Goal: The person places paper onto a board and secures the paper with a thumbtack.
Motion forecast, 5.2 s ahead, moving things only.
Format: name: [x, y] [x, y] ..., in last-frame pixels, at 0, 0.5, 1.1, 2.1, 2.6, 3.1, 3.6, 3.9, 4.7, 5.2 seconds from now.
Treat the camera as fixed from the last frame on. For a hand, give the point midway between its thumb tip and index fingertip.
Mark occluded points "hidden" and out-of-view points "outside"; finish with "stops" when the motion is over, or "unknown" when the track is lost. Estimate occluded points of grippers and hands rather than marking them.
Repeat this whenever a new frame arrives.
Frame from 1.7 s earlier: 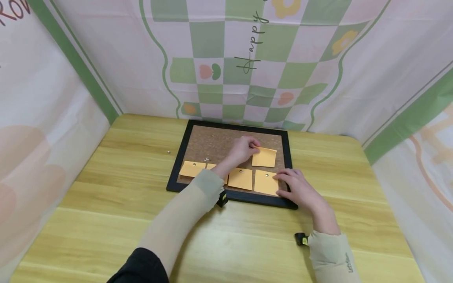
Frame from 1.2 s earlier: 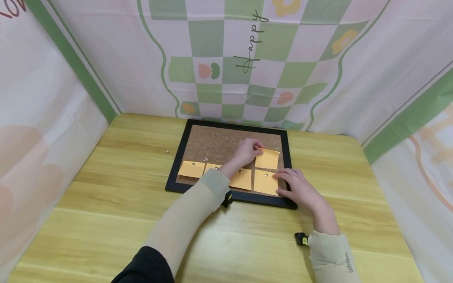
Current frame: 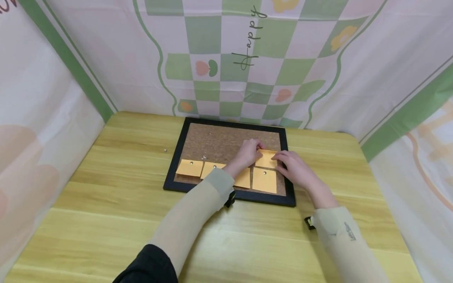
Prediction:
left hand: [272, 151] [272, 150] [270, 153] [265, 158] [264, 157] [254, 153] [236, 146] [221, 143] [181, 139] [176, 146]

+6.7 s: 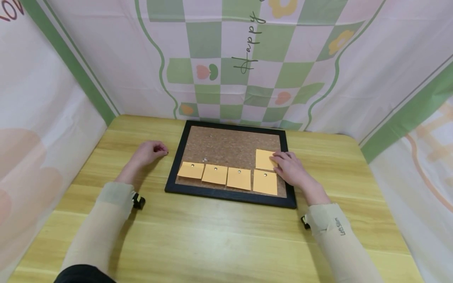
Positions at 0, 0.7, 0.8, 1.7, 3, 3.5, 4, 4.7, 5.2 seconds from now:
silver thumbtack: [167, 153] [166, 151] [167, 150] [172, 149] [188, 145] [213, 148] [228, 149] [239, 150] [251, 152]
left hand: [176, 152] [174, 150] [175, 150] [180, 151] [198, 146] [221, 148] [236, 148] [248, 150] [260, 152]

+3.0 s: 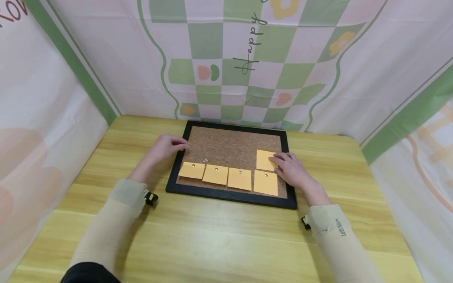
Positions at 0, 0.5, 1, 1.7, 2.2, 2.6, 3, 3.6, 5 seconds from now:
silver thumbtack: [189, 145] [213, 149] [229, 149] [240, 151] [252, 153] [260, 155] [264, 155] [267, 154] [268, 154]
left hand: [199, 146] [222, 148] [237, 148] [249, 150] [261, 153] [269, 155] [273, 154] [276, 153] [277, 152]

